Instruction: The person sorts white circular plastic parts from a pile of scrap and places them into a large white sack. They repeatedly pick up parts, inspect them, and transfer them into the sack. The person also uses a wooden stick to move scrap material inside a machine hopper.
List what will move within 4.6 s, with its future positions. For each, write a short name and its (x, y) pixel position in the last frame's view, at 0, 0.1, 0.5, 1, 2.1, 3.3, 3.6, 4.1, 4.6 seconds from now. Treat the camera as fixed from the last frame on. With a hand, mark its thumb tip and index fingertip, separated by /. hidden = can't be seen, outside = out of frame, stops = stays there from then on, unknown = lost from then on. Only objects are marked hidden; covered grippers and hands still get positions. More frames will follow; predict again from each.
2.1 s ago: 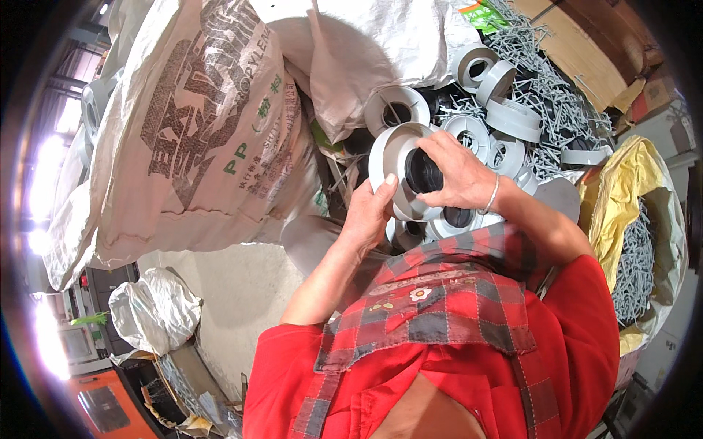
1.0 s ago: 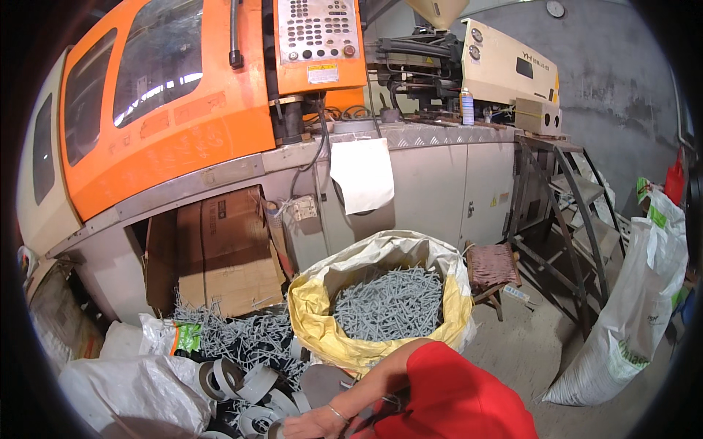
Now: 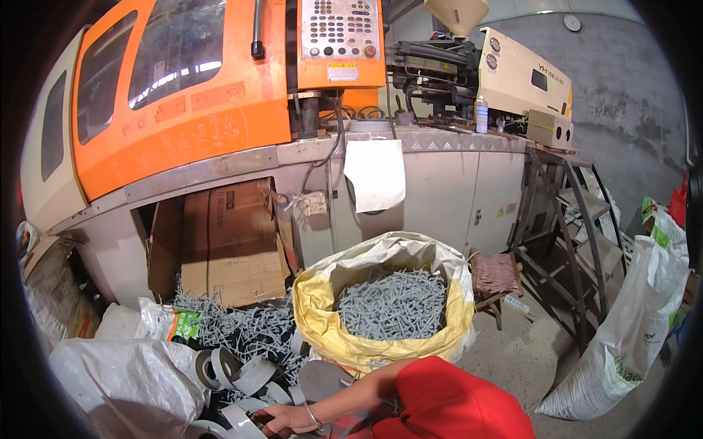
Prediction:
white plastic ring: (244, 423) (245, 423) (243, 434) (285, 435) outside outside outside hidden hidden
white plastic ring: (212, 436) (212, 436) (212, 436) (212, 436) outside outside outside outside (300, 438)
black plastic cap: hidden hidden hidden hidden hidden outside outside outside (294, 436)
right hand: (265, 432)/(251, 426) (267, 431)/(253, 427) (253, 425)/outside (265, 420)/(262, 431) (224, 420)/(221, 409) outside/(208, 436) outside outside/(276, 433) (227, 431)/(222, 428)

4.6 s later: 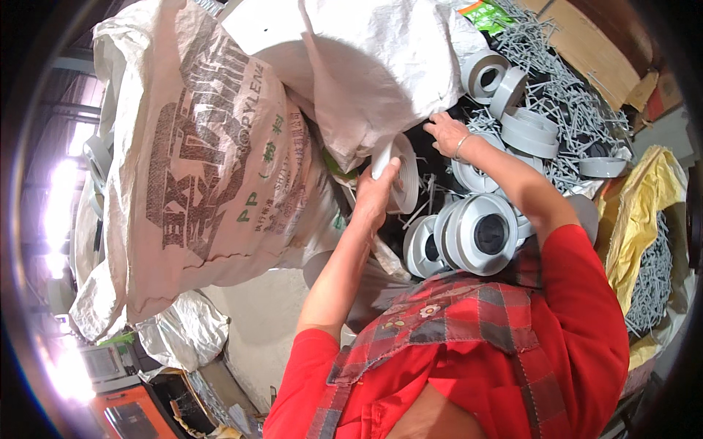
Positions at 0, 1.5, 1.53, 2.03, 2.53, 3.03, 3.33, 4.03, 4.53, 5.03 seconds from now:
white plastic ring: (397, 173) (401, 190) (398, 192) (416, 224) stops
white plastic ring: (476, 167) (476, 167) (476, 167) (478, 160) (411, 165) (390, 167) (410, 182) (406, 186) (370, 205) (352, 202)
white plastic ring: (531, 132) (531, 132) (531, 132) (531, 132) (531, 132) (531, 132) (531, 132) (531, 132) (536, 132) (361, 159)
black plastic cap: hidden (420, 183) (418, 184) (411, 218) stops
black plastic cap: hidden hidden hidden hidden hidden (401, 160) (425, 178) (425, 179) hidden hidden
left hand: (391, 162)/(394, 166) (410, 222)/(408, 207) (413, 228)/(407, 210) (405, 238)/(399, 231) (412, 190)/(400, 167) (379, 160)/(388, 158) (391, 175)/(404, 171) (418, 206)/(411, 189) (393, 191)/(391, 192) (350, 160)/(358, 157)
right hand: (432, 142)/(432, 135) (426, 179)/(421, 202) (429, 172)/(427, 213) (482, 145)/(472, 128) (432, 118)/(443, 117) (421, 163)/(427, 160) (430, 196)/(417, 155) (436, 168)/(435, 178) (517, 132)/(535, 121) (408, 160)/(408, 142)

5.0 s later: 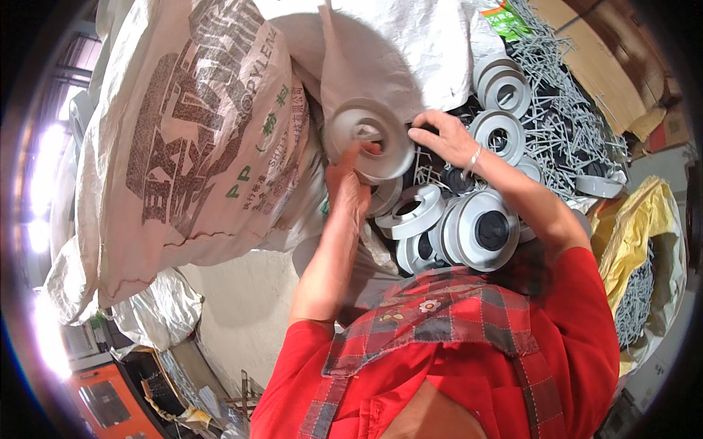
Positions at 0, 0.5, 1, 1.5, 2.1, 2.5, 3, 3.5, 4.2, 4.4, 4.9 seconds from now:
white plastic ring: (368, 140) (392, 149) (423, 179) (407, 178) (397, 203) stops
white plastic ring: (497, 137) (497, 137) (497, 137) (497, 137) (460, 111) (340, 134) (405, 142) (430, 160) (423, 144) (382, 116) (379, 126)
white plastic ring: (506, 94) (506, 94) (506, 94) (506, 94) (506, 94) (506, 94) (506, 94) (506, 94) (506, 94) (506, 94) (429, 106)
black plastic cap: (423, 132) (405, 141) (437, 182) (425, 182) (393, 201) stops
black plastic cap: hidden hidden hidden hidden hidden (410, 136) (423, 139) (449, 158) (440, 149) (376, 115) (383, 126)
left hand: (359, 139)/(367, 138) (382, 144)/(386, 140) (408, 176)/(420, 170) (423, 224)/(411, 192) (394, 169)/(385, 152) (353, 143)/(348, 136) (397, 148)/(399, 144) (426, 179)/(427, 159) (432, 185)/(413, 151) (406, 166)/(381, 126) (410, 134)/(407, 127)
right hand: (417, 149)/(419, 131) (422, 157)/(428, 153) (445, 199)/(429, 160) (439, 172)/(434, 204) (461, 147)/(460, 109) (399, 147)/(416, 124) (422, 160)/(426, 119) (446, 179)/(444, 132) (453, 139)/(441, 162) (464, 94)/(482, 96) (449, 148)/(445, 123)

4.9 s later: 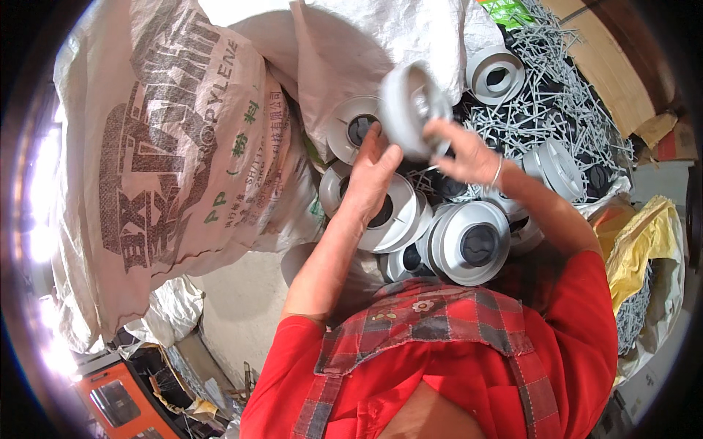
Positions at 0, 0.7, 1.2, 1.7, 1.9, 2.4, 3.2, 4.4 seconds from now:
white plastic ring: (415, 110) (381, 143) (409, 163) (425, 204) (422, 197) (418, 205) (411, 149) hidden
white plastic ring: (495, 77) (495, 77) (495, 77) (495, 77) (495, 77) (495, 77) (495, 77) (381, 132)
black plastic cap: hidden (460, 128) (429, 154) (443, 203) (442, 194) (432, 208) (432, 156) hidden
left hand: (393, 142)/(392, 131) (386, 144)/(388, 137) (400, 173)/(405, 159) (403, 196)/(417, 189) (407, 197)/(417, 188) (393, 188)/(402, 194) (416, 197)/(396, 141) (392, 139)/(390, 134)
right hand: (438, 154)/(434, 127) (472, 140)/(471, 134) (441, 179)/(442, 127) (462, 212)/(432, 178) (452, 209)/(439, 161) (453, 211)/(419, 186) (437, 132)/(421, 145) (437, 143)/(445, 141)

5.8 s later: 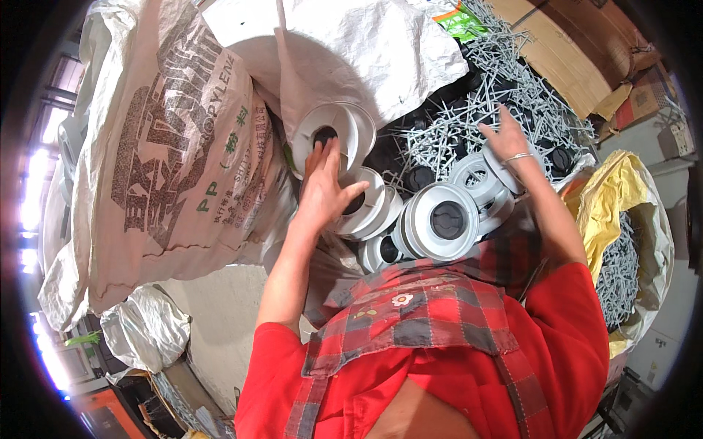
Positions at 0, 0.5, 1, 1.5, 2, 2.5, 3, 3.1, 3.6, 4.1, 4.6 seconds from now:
white plastic ring: (506, 167) (412, 153) (383, 152) (379, 157) (389, 151) (392, 182) (388, 181) (385, 180) (386, 168) (407, 173) (333, 152)
white plastic ring: hidden hidden (501, 162) (501, 162) (501, 162) (501, 162) (501, 162) (501, 162) (501, 162) (501, 162) (487, 119)
black plastic cap: hidden hidden hidden hidden (405, 146) (405, 187) (413, 176) (411, 168) (411, 168) (396, 166) (331, 156)
left hand: (361, 186)/(333, 146) (381, 154)/(385, 143) (377, 148)/(381, 150) (377, 161)/(377, 155) (371, 153)/(383, 145) (363, 176)/(382, 173) (390, 205)/(394, 195) (400, 220)/(399, 200) (396, 236)/(384, 180) (393, 225)/(393, 187) (359, 178)/(348, 150)
right hand: (477, 133)/(493, 114) (449, 100)/(433, 119) (464, 146)/(464, 143) (460, 144)/(463, 145) (406, 167)/(406, 135) (425, 197)/(392, 170) (405, 204)/(411, 151) (399, 198)/(405, 156) (404, 179)/(404, 154) (430, 152)/(408, 176) (482, 130)/(489, 129)

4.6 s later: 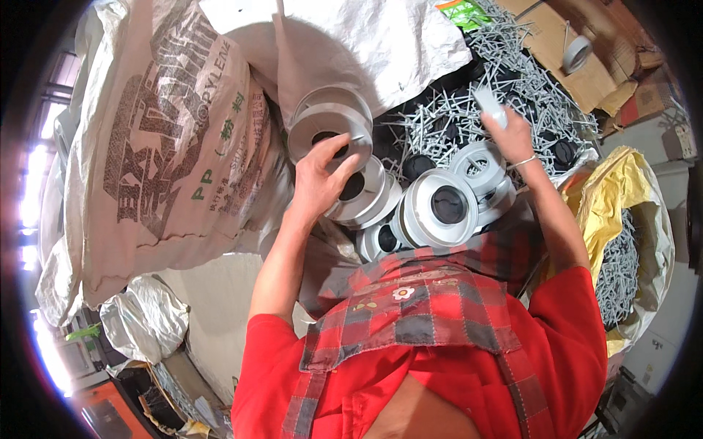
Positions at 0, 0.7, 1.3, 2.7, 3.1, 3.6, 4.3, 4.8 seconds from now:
white plastic ring: (490, 108) (383, 140) (388, 153) (331, 200) (336, 197) stops
white plastic ring: (478, 168) (478, 168) (478, 168) (478, 168) (478, 168) (473, 150) (401, 143) (409, 141)
black plastic cap: hidden hidden (408, 147) (332, 194) stops
left hand: (357, 165)/(345, 136) (378, 147)/(380, 136) (378, 162)/(385, 156) (362, 231)/(342, 193) (376, 218)/(366, 182) (393, 188)/(386, 158) (383, 145)/(384, 138) (408, 143)/(406, 141)
right hand: (485, 118)/(492, 118) (426, 142)/(425, 139) (402, 173)/(412, 123) outside outside (467, 171)/(463, 154) (544, 128)/(556, 113) (523, 128)/(532, 107)

